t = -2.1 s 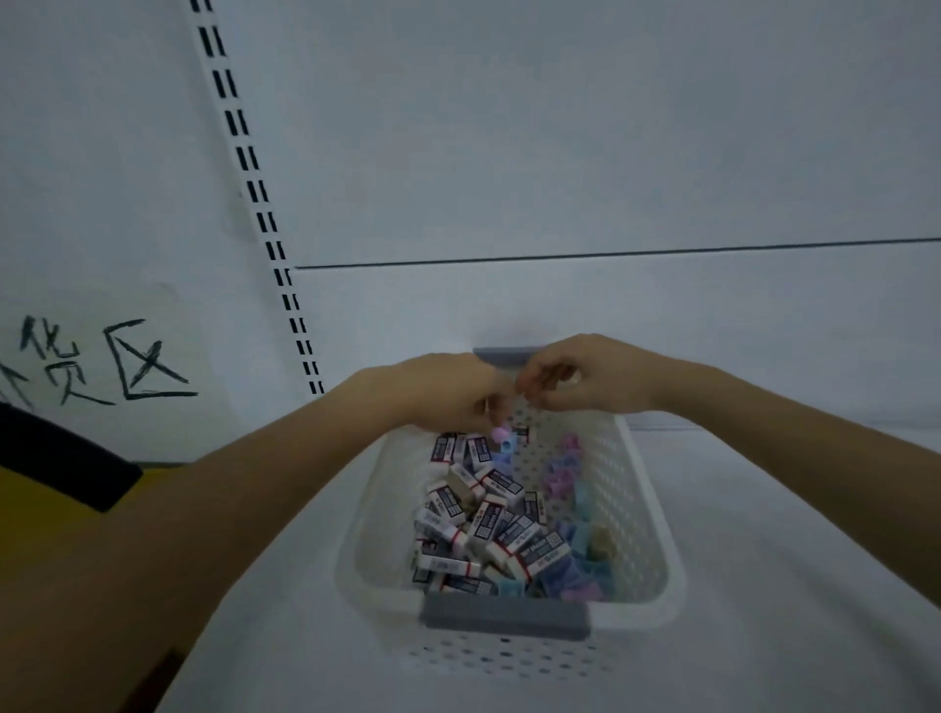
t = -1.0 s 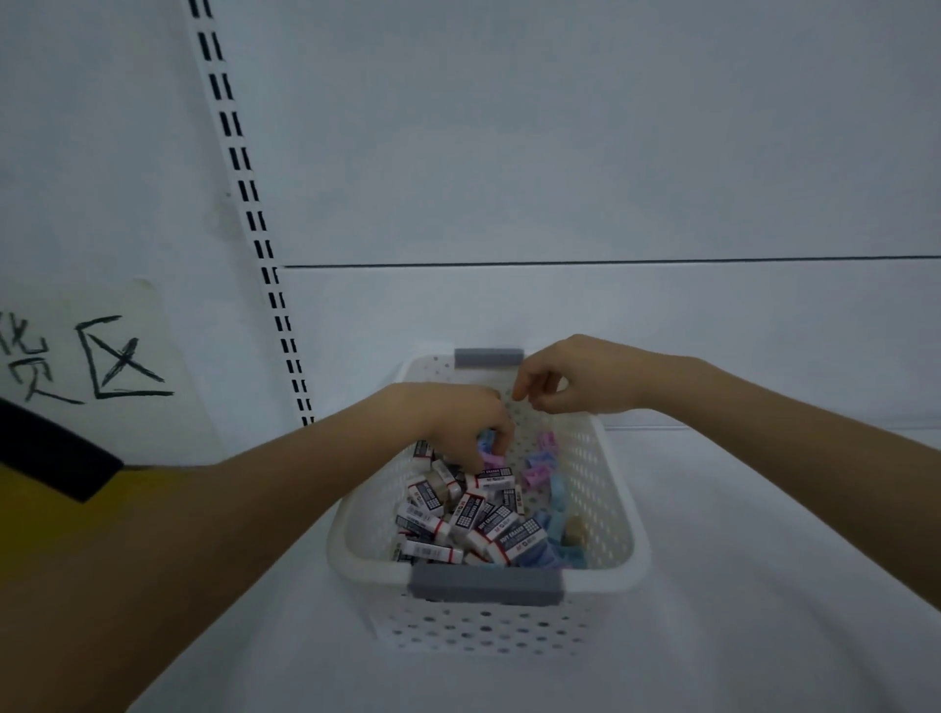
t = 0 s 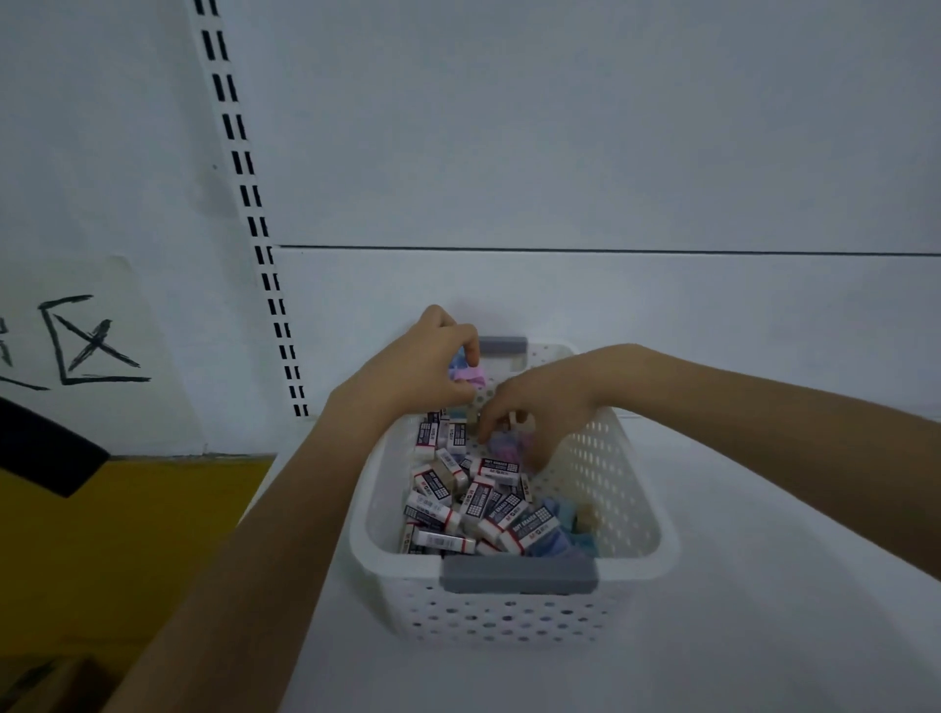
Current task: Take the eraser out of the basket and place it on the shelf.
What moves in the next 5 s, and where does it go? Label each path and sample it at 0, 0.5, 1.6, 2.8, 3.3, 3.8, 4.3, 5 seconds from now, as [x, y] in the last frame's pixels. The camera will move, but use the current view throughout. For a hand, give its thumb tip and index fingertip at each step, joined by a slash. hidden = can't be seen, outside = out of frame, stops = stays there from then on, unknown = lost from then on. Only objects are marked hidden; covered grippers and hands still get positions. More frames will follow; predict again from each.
pink and blue erasers: [466, 370] [468, 371] outside outside hidden hidden hidden hidden
pink and purple erasers: [509, 441] [509, 446] outside outside hidden hidden hidden hidden
left hand: [476, 384]/[479, 362] [478, 382]/[478, 362] outside outside outside outside outside outside
right hand: [516, 471]/[472, 439] [521, 479]/[493, 456] outside outside outside outside outside outside

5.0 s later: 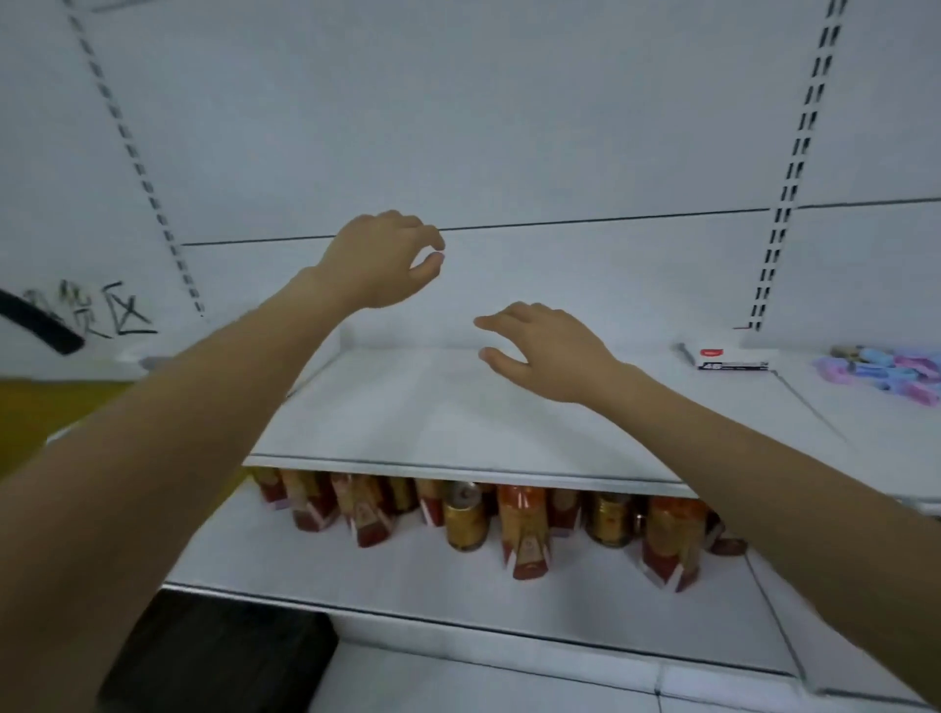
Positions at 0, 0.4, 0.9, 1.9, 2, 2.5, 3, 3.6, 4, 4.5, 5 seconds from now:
blue and purple erasers: hidden hidden hidden [284, 346] [284, 346] [277, 347] [270, 348] [272, 348] [272, 353] [254, 315] [250, 310]
left hand: [440, 248]/[440, 237] [204, 290]/[216, 278] [214, 326]/[229, 317] [275, 341]/[301, 340] [278, 341]/[306, 338] [279, 350]/[291, 349] [261, 355]/[300, 349] [273, 359]/[302, 346] [268, 362]/[294, 347] [249, 328]/[271, 311] [249, 323]/[267, 307]
right hand: [478, 346]/[471, 311] [279, 326]/[279, 307] [260, 309]/[267, 303] [287, 308]/[281, 309] [286, 309]/[278, 310] [281, 310]/[268, 310] [277, 309]/[266, 310] [280, 311]/[268, 312] [280, 314]/[269, 313] [284, 349]/[282, 341] [234, 368]/[234, 363]

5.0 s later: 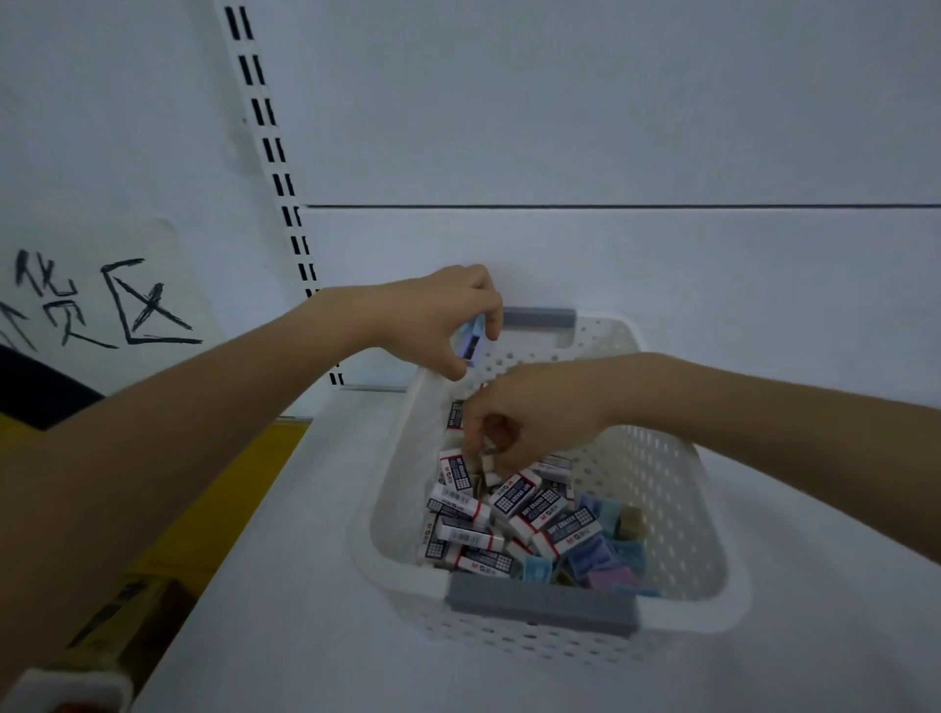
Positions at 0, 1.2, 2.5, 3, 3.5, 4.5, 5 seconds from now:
blue and purple erasers: [470, 340] [475, 343] [477, 337] [546, 275] outside outside hidden
tan erasers: [497, 434] [497, 438] [500, 441] [648, 351] outside outside hidden
left hand: [471, 367]/[498, 334] [482, 372]/[501, 334] [485, 358]/[499, 319] [559, 317]/[573, 275] outside outside outside
right hand: [485, 469]/[467, 451] [495, 480]/[483, 443] [490, 467]/[469, 447] [637, 383]/[608, 351] outside outside outside

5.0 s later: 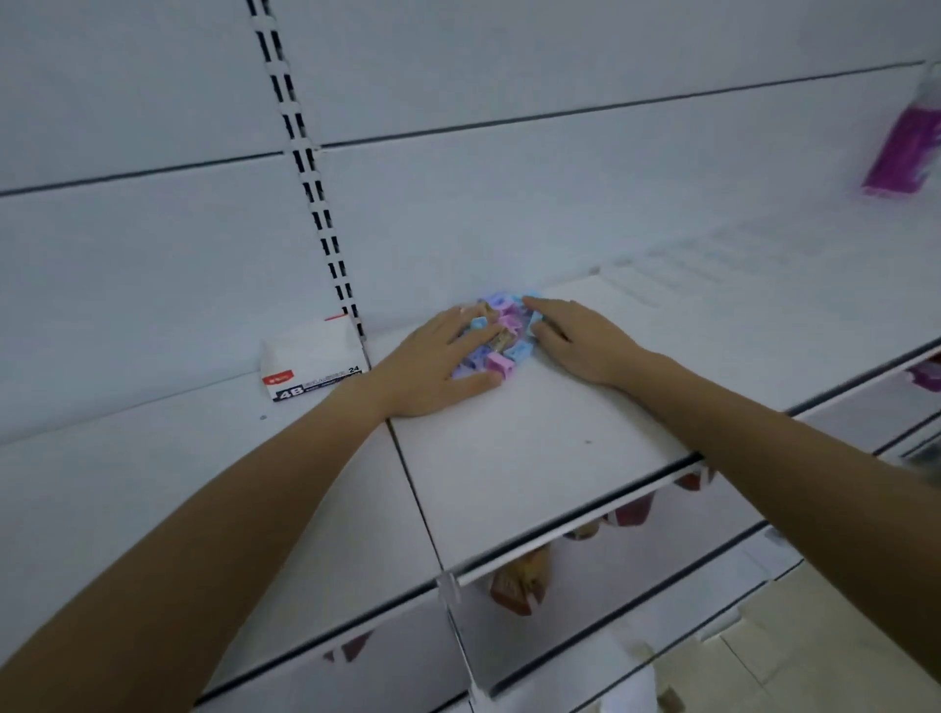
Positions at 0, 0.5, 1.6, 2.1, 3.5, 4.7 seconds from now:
left hand: [508, 369]/[500, 321] [399, 283]/[386, 220] unknown
right hand: [536, 321]/[525, 296] [479, 309]/[475, 270] unknown

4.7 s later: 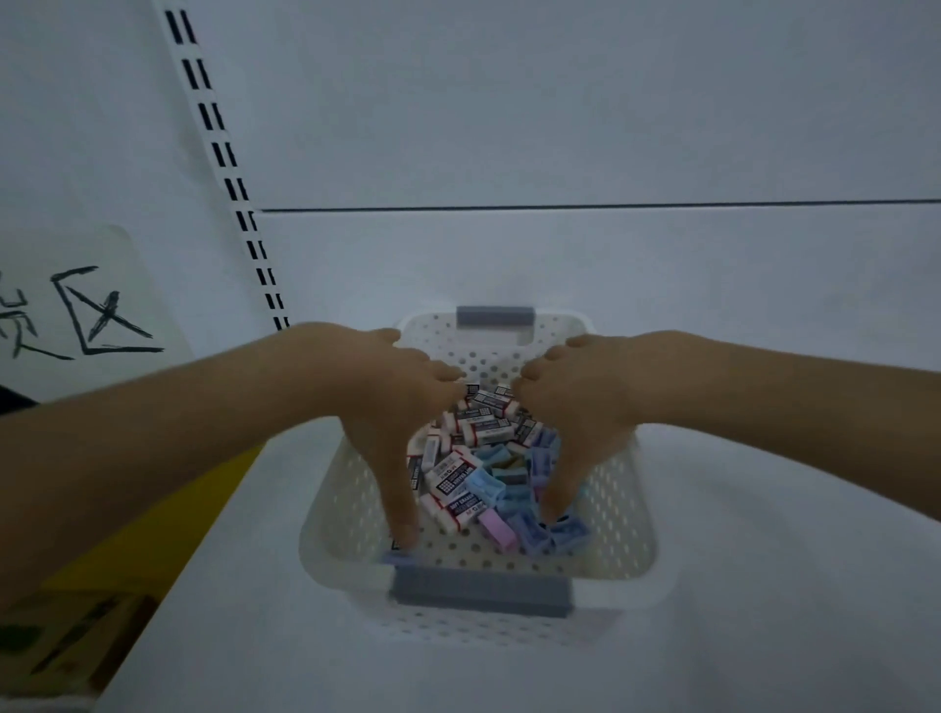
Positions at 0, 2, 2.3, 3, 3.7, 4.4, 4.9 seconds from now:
light blue erasers: hidden hidden [503, 483] [463, 370] [473, 342] [467, 326] [790, 270]
lavender and blue erasers: hidden hidden hidden [541, 455] [512, 491] [524, 392] outside
right hand: [531, 522]/[520, 412] [555, 459]/[510, 410] [555, 464]/[520, 423] [538, 477]/[497, 438] [521, 534]/[478, 488] [519, 415]/[498, 385] outside

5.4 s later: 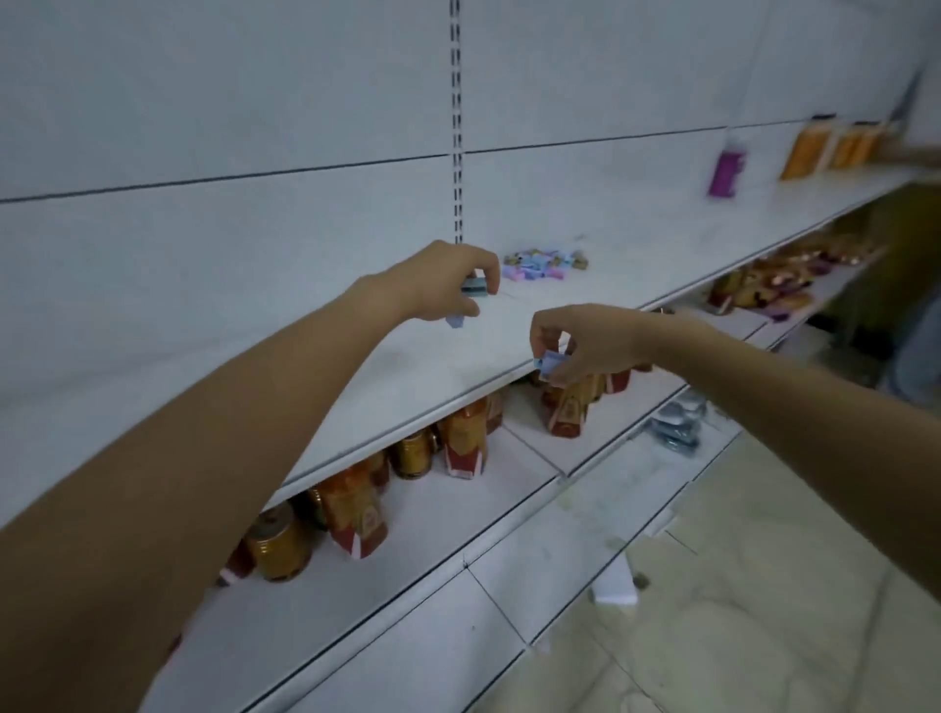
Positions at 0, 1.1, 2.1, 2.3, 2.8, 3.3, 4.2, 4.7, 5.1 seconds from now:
light blue erasers: [472, 290] [558, 254] hidden hidden hidden hidden hidden hidden hidden
lavender and blue erasers: [551, 365] [586, 243] hidden hidden hidden hidden hidden hidden hidden
left hand: [479, 308]/[490, 293] [567, 261]/[558, 243] [569, 250]/[542, 237] [546, 220]/[515, 210] [222, 240]/[179, 215] outside outside outside outside
right hand: [546, 380]/[534, 359] [581, 248]/[579, 236] [572, 238]/[551, 242] [549, 247]/[536, 255] [367, 323]/[333, 311] outside outside outside outside

